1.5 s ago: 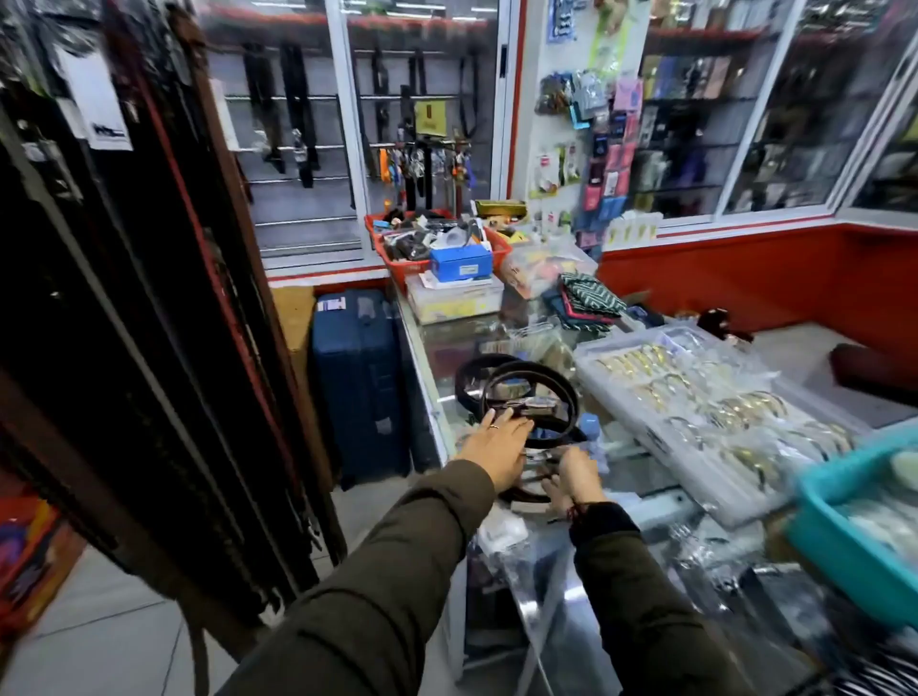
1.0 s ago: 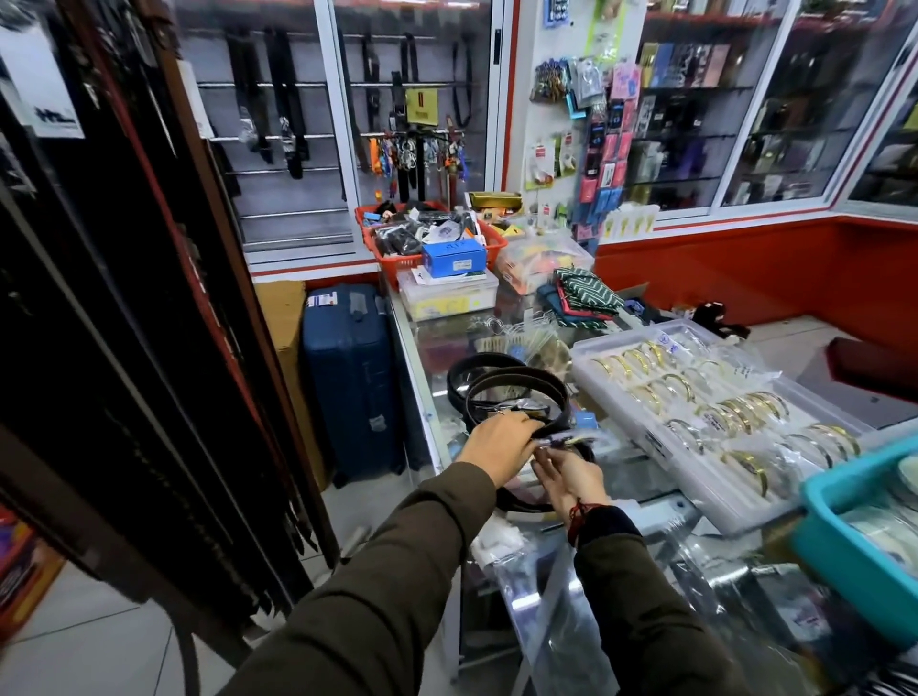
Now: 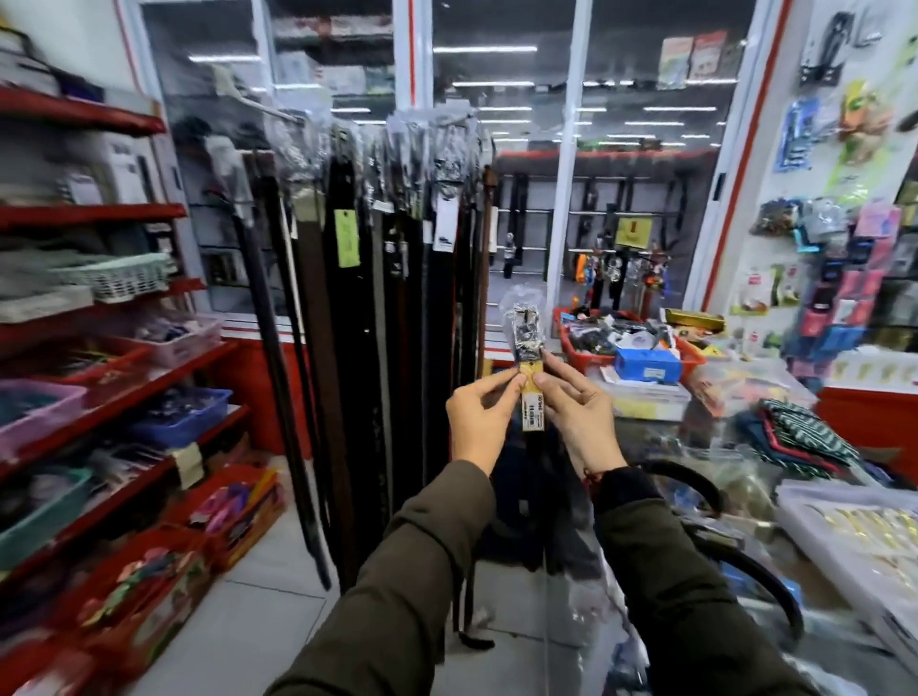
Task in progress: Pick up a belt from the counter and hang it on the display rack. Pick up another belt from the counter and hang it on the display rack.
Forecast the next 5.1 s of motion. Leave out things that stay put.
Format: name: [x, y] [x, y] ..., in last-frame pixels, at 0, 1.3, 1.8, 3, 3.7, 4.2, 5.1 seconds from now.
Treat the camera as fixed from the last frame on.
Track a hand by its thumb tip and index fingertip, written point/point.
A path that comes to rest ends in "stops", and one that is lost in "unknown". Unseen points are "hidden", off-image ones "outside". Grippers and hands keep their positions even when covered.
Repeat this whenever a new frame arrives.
black belt with wrapped buckle and yellow-white tag: [535, 466] [272, 334] [302, 337] [300, 373] stops
black belt with wrapped buckle and yellow-white tag: [743, 574] [743, 574] [743, 574] [743, 574] [727, 596] [680, 553] [373, 476]
left hand: [519, 382]/[516, 372] [229, 157]/[230, 157] [256, 186]/[260, 180] [585, 524]/[584, 482] [732, 661]/[740, 663] [695, 558]/[694, 534] [391, 350]/[383, 332]
right hand: [537, 378]/[540, 356] [258, 156]/[263, 152] [294, 186]/[289, 177] [643, 553]/[668, 525] outside/[756, 687] [711, 571]/[710, 558] [405, 344]/[406, 324]

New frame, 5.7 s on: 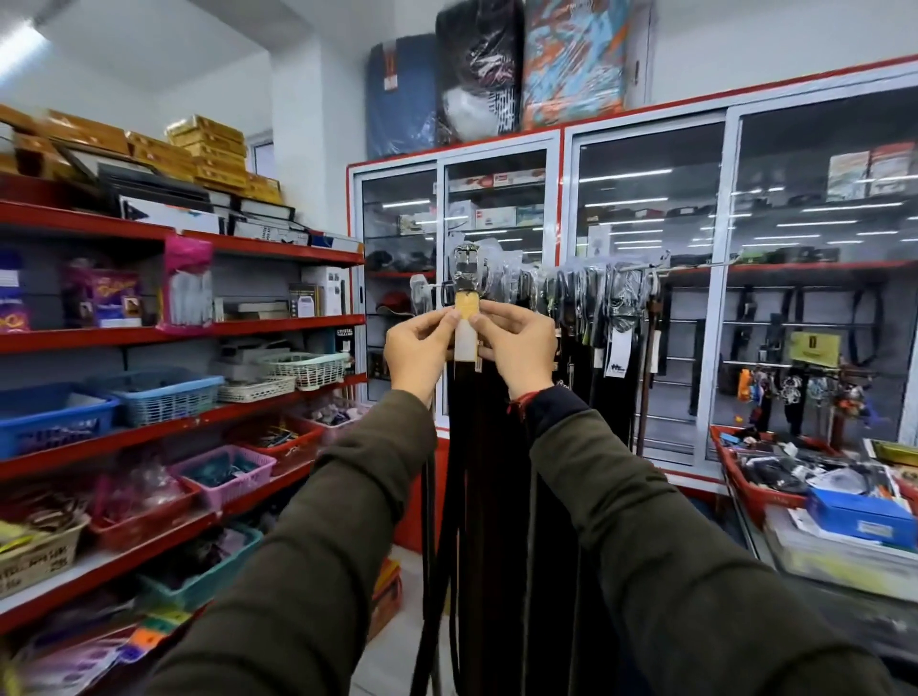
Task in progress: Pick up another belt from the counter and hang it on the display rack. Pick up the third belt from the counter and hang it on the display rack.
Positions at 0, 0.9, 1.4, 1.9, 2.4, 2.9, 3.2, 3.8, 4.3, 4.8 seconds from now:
black belt with wrapped buckle and yellow-white tag: [462, 474] [511, 426] stops
black belt with wrapped buckle and yellow tag: outside outside outside outside outside [824, 654] [773, 643] [661, 493] [661, 462] [651, 448]
left hand: [455, 317]/[453, 313] [532, 433]/[516, 386] [694, 609]/[684, 555] outside outside [831, 637]/[819, 613] [769, 587]/[754, 569] [664, 381]/[653, 367] [655, 329]/[642, 328] [642, 340]/[630, 282]
right hand: [474, 322]/[478, 310] [567, 423]/[575, 381] [737, 624]/[756, 585] outside outside [848, 650]/[856, 646] [786, 592]/[792, 576] [686, 387]/[683, 372] [677, 331]/[666, 331] [676, 335]/[688, 283]

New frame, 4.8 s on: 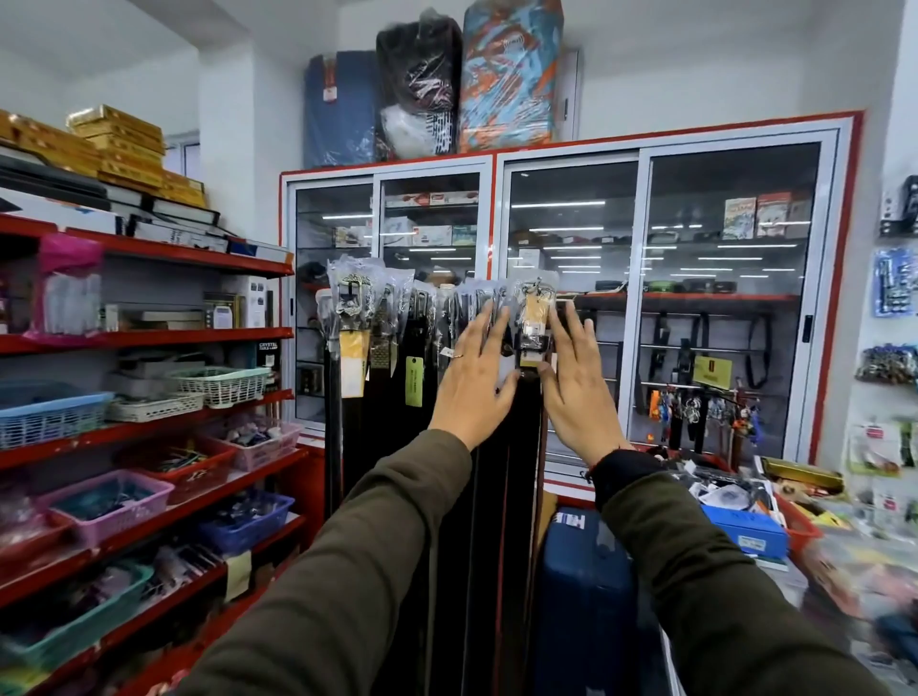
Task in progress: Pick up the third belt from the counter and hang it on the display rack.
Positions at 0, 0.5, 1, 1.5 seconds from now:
left hand: [514, 365]/[502, 306] [501, 362]/[500, 304] [349, 345]/[348, 292] [365, 357]/[367, 309]
right hand: [545, 360]/[556, 309] [517, 355]/[527, 308] [392, 349]/[406, 297] [377, 355]/[384, 309]

